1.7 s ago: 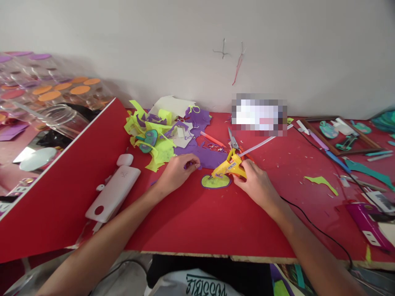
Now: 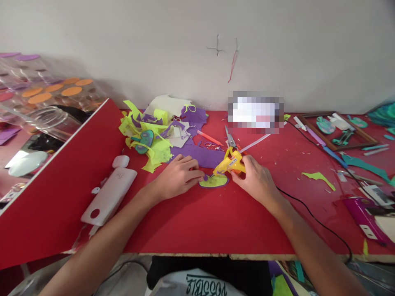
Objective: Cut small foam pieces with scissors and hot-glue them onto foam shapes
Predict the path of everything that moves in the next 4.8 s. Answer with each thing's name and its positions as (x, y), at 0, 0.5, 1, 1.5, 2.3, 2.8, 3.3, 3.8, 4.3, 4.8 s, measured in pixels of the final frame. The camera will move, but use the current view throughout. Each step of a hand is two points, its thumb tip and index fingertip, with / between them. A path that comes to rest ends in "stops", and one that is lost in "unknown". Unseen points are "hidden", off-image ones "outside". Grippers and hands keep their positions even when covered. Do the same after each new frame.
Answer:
yellow hot glue gun: (231, 163) (231, 163) (230, 163) (232, 164) (236, 162) (240, 163) stops
small purple foam circle: hidden hidden hidden hidden hidden hidden hidden (183, 161) (197, 165) (213, 173)
left hand: (202, 177)/(203, 177) (203, 186)/(204, 182) (198, 185)/(205, 182) (179, 157)/(182, 160) (173, 167)/(175, 170) (175, 162)/(179, 166) (171, 162)/(182, 163) (181, 162)/(181, 166) (196, 162)/(197, 166) (209, 170)/(211, 174)
right hand: (233, 169)/(240, 167) (233, 169)/(240, 167) (233, 169)/(240, 167) (234, 169)/(242, 167) (238, 168)/(247, 166) (247, 168)/(251, 167) stops

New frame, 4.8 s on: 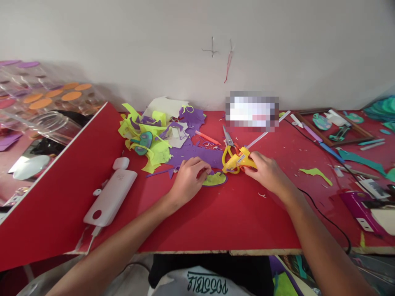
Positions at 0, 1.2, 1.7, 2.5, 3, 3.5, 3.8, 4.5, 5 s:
yellow hot glue gun: (238, 161) (239, 161) (239, 160) (243, 157) (246, 155) (245, 155) (244, 156) (232, 163) (225, 162)
small purple foam circle: (211, 172) (219, 175) stops
left hand: (207, 169)/(209, 173) (217, 172)/(216, 175) (217, 183)/(219, 178) (220, 187)/(220, 177) (221, 189)/(221, 178) (221, 188)/(220, 179) (187, 154)/(191, 153) (176, 169)/(176, 171) (174, 166)/(173, 168)
right hand: (246, 166)/(248, 165) (247, 165)/(250, 165) (247, 165)/(250, 165) (249, 163)/(253, 161) (250, 162)/(257, 160) (250, 162)/(257, 160) (247, 162)/(255, 160) (236, 168)/(242, 166) (230, 168)/(234, 168)

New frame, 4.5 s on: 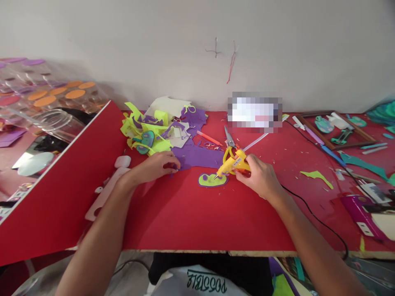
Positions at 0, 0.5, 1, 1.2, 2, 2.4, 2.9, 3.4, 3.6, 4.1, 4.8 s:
tiny white foam dot: hidden hidden hidden hidden hidden (184, 160) (203, 173) (200, 169) (201, 170) (207, 176) (206, 176)
left hand: (177, 168)/(177, 171) (175, 165)/(174, 168) (175, 164)/(178, 166) (174, 164)/(176, 168) (177, 162)/(175, 165) (183, 159)/(181, 163) (201, 171)/(200, 175) (199, 167)/(197, 172) (199, 169)/(198, 174) (202, 177)/(204, 181) (199, 173)/(198, 176)
right hand: (237, 169)/(243, 167) (231, 169)/(235, 168) (234, 169)/(235, 169) (234, 169)/(235, 169) (235, 170)/(235, 169) (235, 169)/(235, 169) (234, 169)/(236, 169) (232, 168)/(237, 167) (232, 167)/(238, 167) (236, 164)/(244, 166) (238, 163)/(246, 166)

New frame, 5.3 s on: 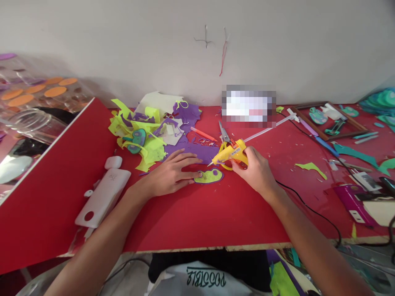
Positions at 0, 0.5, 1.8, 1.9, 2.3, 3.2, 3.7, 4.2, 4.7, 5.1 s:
yellow hot glue gun: (231, 152) (231, 153) (233, 158) (233, 158) (234, 157) (234, 157) (234, 156) (236, 155) (239, 151) (235, 156)
left hand: (191, 179)/(202, 177) (192, 181)/(204, 176) (175, 153)/(178, 155) (174, 152)/(176, 155) (169, 156)/(170, 159) (169, 164)/(172, 165) (172, 158)/(180, 160) (196, 180)/(210, 179) (197, 180)/(213, 178) (193, 180)/(210, 182)
right hand: (233, 159)/(241, 159) (233, 159)/(240, 159) (242, 161)/(241, 159) (242, 161)/(241, 159) (243, 161)/(241, 160) (238, 162)/(243, 160) (241, 161)/(246, 160) (242, 162)/(245, 160) (244, 158)/(248, 156) (240, 162)/(245, 160)

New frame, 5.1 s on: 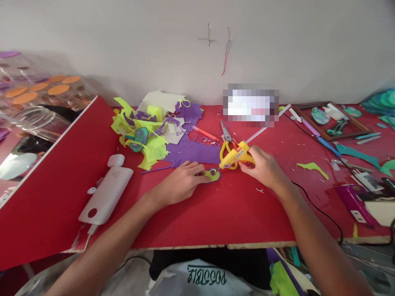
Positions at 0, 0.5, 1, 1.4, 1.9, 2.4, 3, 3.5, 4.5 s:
yellow hot glue gun: (237, 155) (234, 156) (234, 154) (232, 157) (243, 148) stops
left hand: (195, 178)/(212, 181) (202, 168)/(207, 170) (203, 169)/(206, 172) (203, 169)/(204, 173) (207, 173)/(209, 175) (207, 172)/(209, 175) (201, 173)/(209, 172) (204, 181)/(213, 177) (206, 182)/(215, 178)
right hand: (241, 161)/(246, 159) (239, 161)/(245, 160) (238, 160)/(244, 159) (237, 162)/(242, 161) (243, 155)/(251, 154) stops

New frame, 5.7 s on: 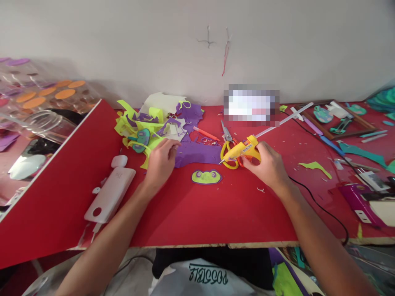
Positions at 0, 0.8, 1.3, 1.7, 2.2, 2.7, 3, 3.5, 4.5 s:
yellow hot glue gun: (242, 150) (240, 151) (232, 157) (224, 163) (225, 163) (227, 163) (228, 163) (229, 163) (251, 151)
thin short purple foam strip: hidden (189, 157) (187, 162) (193, 161) (196, 164) (196, 178) stops
left hand: (177, 149)/(182, 150) (178, 154)/(182, 155) (177, 160)/(176, 160) (184, 155)/(186, 158) (188, 158)/(191, 161) (196, 179)/(200, 185) stops
right hand: (243, 155)/(254, 157) (243, 156)/(253, 158) (236, 161)/(243, 161) (233, 167)/(233, 166) (236, 167)/(233, 167) (239, 166)/(234, 166) (240, 166)/(234, 163) (242, 165)/(233, 161) (252, 152)/(259, 157)

